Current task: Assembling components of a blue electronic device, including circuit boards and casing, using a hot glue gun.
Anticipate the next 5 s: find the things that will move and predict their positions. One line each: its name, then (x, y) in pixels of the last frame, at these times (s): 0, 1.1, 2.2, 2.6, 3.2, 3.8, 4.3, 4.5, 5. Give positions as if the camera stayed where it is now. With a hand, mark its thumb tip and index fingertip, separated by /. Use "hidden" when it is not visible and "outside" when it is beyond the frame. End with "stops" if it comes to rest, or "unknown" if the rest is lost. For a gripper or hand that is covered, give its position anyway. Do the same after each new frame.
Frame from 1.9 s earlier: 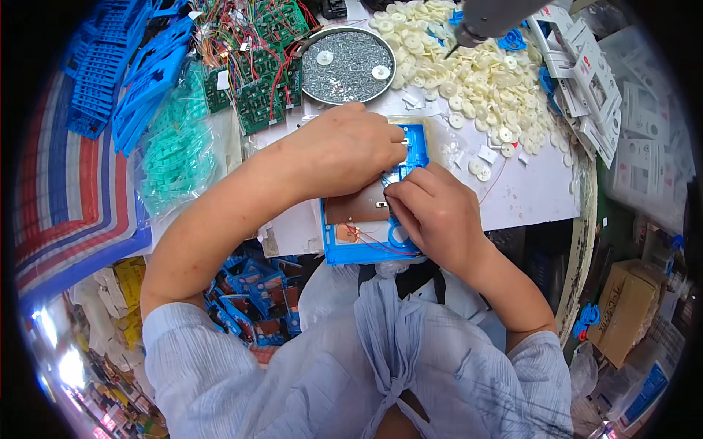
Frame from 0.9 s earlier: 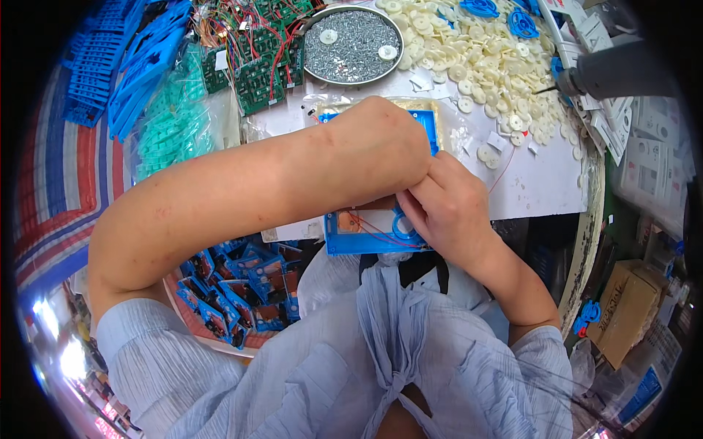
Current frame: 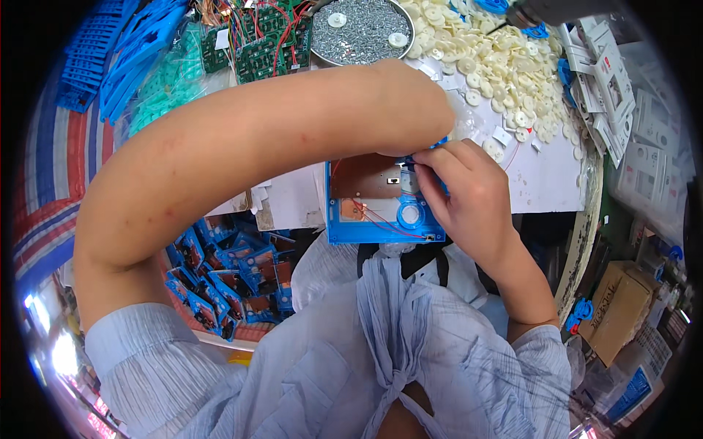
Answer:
blue casing with brown circuit board: (384, 187) (390, 175) (389, 182) (390, 179) (388, 160) stops
left hand: (398, 133)/(398, 128) (383, 122)/(377, 119) (386, 127)/(382, 119) (388, 121)/(384, 115) (349, 174)/(353, 156) (372, 117)/(360, 109) (371, 131)/(364, 120) (366, 139)/(361, 127) (363, 142)/(361, 131)
right hand: (422, 170)/(425, 162) (414, 144)/(419, 136) (415, 178)/(409, 152) (406, 176)/(403, 141) (428, 165)/(408, 130) (391, 125)/(392, 102) (398, 147)/(389, 111) (398, 165)/(382, 118) (422, 155)/(387, 104)

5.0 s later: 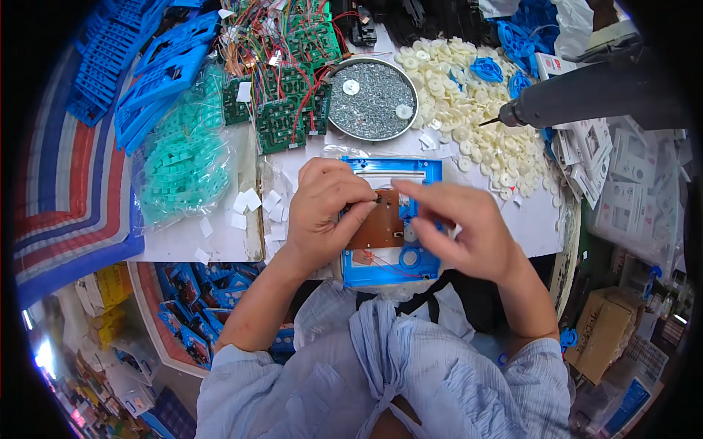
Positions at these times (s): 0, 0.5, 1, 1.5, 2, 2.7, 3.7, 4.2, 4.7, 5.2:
black plastic roller module: hidden hidden (457, 2) (421, 232) (399, 202) (389, 228) (394, 231) (393, 238) (385, 237) (382, 244)
left hand: (371, 208)/(371, 200) (366, 209)/(370, 205) (356, 198)/(357, 190) (339, 176)/(337, 168) (348, 185)/(347, 175) (369, 217)/(367, 212) (365, 222)/(380, 202) (368, 259)/(371, 223) (371, 248)/(370, 226) (376, 223)/(387, 206)
right hand: (422, 223)/(396, 180) (388, 63)/(395, 20) outside (398, 236)/(383, 220) (421, 225)/(422, 180) (417, 245)/(408, 208) (416, 247)/(408, 210) (412, 256)/(394, 217) (415, 253)/(390, 224) (417, 254)/(388, 224)

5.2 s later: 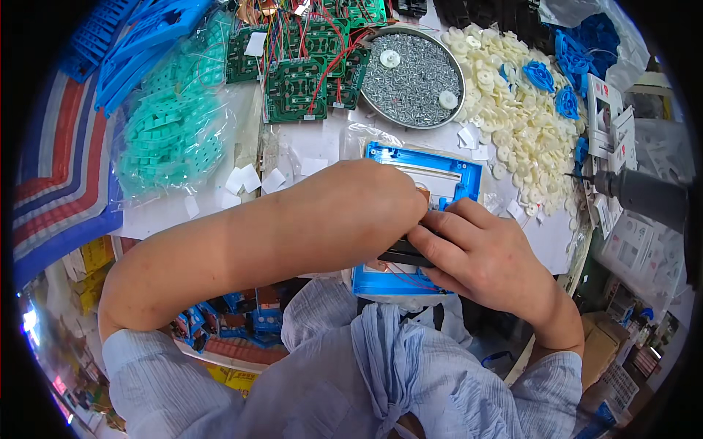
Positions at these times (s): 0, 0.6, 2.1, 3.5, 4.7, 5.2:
black plastic roller module: (404, 251) (407, 246) (435, 248) (399, 241) (419, 236) (432, 189)
gray electric screwdriver: (650, 195) (650, 195) (630, 320) (568, 312) (665, 264) (665, 264)
left hand: (401, 227)/(416, 207) (428, 124)/(417, 120) (425, 236)/(435, 228) (378, 263)/(394, 224) (390, 250)/(398, 217) (389, 212)/(385, 158)
right hand: (439, 266)/(416, 231) (437, 266)/(428, 221) (597, 398)/(637, 314) (492, 359)/(509, 266) unknown

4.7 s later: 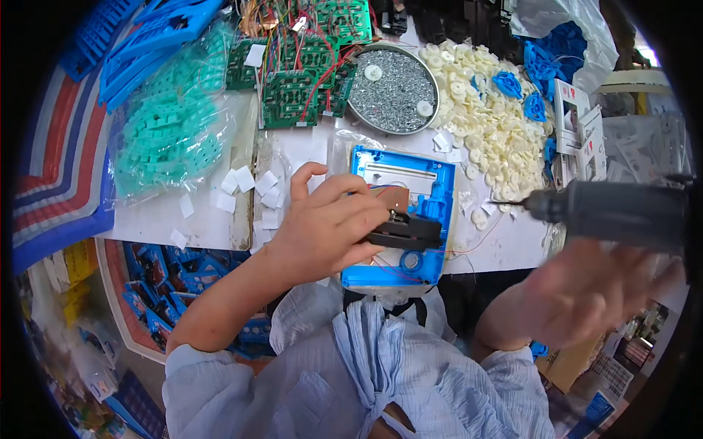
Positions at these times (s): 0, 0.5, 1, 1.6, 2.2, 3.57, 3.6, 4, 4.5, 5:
blue casing with brown circuit board: (398, 211) (398, 211) (398, 211) (398, 211) (398, 211) (398, 211) (398, 211) (398, 211) (400, 223) (163, 314)
black plastic roller module: (398, 230) (407, 186) (400, 175) (399, 174) (399, 174) (414, 179) (415, 177) (416, 177) (415, 178) (135, 273)
gray electric screwdriver: (621, 214) (621, 214) (621, 214) (621, 214) (606, 144) (586, 180) (579, 169) (552, 146) (598, 108) (601, 121)
left hand: (372, 245)/(378, 213) (370, 208)/(364, 160) (373, 216)/(386, 172) (382, 148)/(383, 131) (401, 86)/(385, 82) (407, 199)/(414, 184) (403, 195)/(411, 183) (402, 191)/(409, 185) (405, 193)/(420, 154) (149, 301)/(144, 261)
right hand: (573, 324)/(663, 252) (422, 210)/(417, 166) (427, 193)/(427, 165) (532, 171)/(515, 105) (570, 132)/(570, 74) (559, 186)/(563, 136) (546, 172)/(549, 128) (461, 141)/(478, 138) (584, 127)/(587, 72) (534, 146)/(539, 120)

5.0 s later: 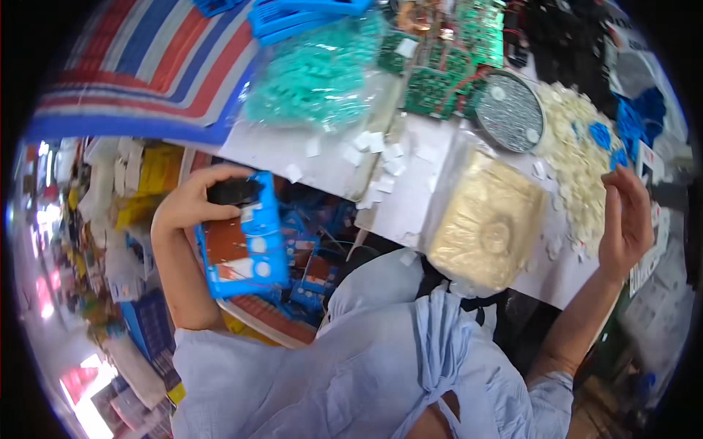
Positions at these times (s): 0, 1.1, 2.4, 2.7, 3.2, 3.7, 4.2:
blue plastic dial wheel: hidden hidden (578, 92) (559, 89) (512, 161) (497, 237) (495, 235)
left hand: (235, 218)/(245, 183) (423, 229)/(427, 218) (483, 209)/(489, 201) (496, 204)/(500, 197) (503, 164)/(500, 144) (469, 252)/(468, 235) (461, 280)/(484, 252)
right hand: (611, 189)/(618, 166) (587, 46)/(596, 36) (589, 112)/(585, 88) (569, 95)/(564, 74) (528, 151)/(516, 125) (508, 235)/(518, 234) (505, 236)/(507, 224)

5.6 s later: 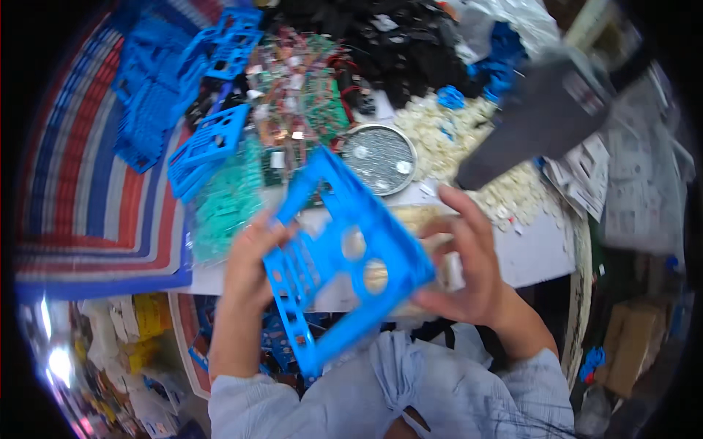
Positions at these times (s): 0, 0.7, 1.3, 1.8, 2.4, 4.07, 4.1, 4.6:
blue panel with keypad cutouts: (341, 258) (323, 266) (375, 243) (363, 252) (377, 241) (366, 252) (365, 252) (368, 258)
white printed faceplate: hidden (576, 134) (591, 250) (361, 260) (350, 271) (343, 287) stops
left hand: (273, 227)/(281, 211) (296, 279)/(308, 259) (346, 269)/(375, 235) (347, 284)/(349, 243) (328, 282)/(289, 226) (324, 300)/(280, 252) stops
right hand: (412, 284)/(416, 237) (573, 162)/(588, 130) (584, 204)/(568, 186) (404, 257)/(410, 199) unknown

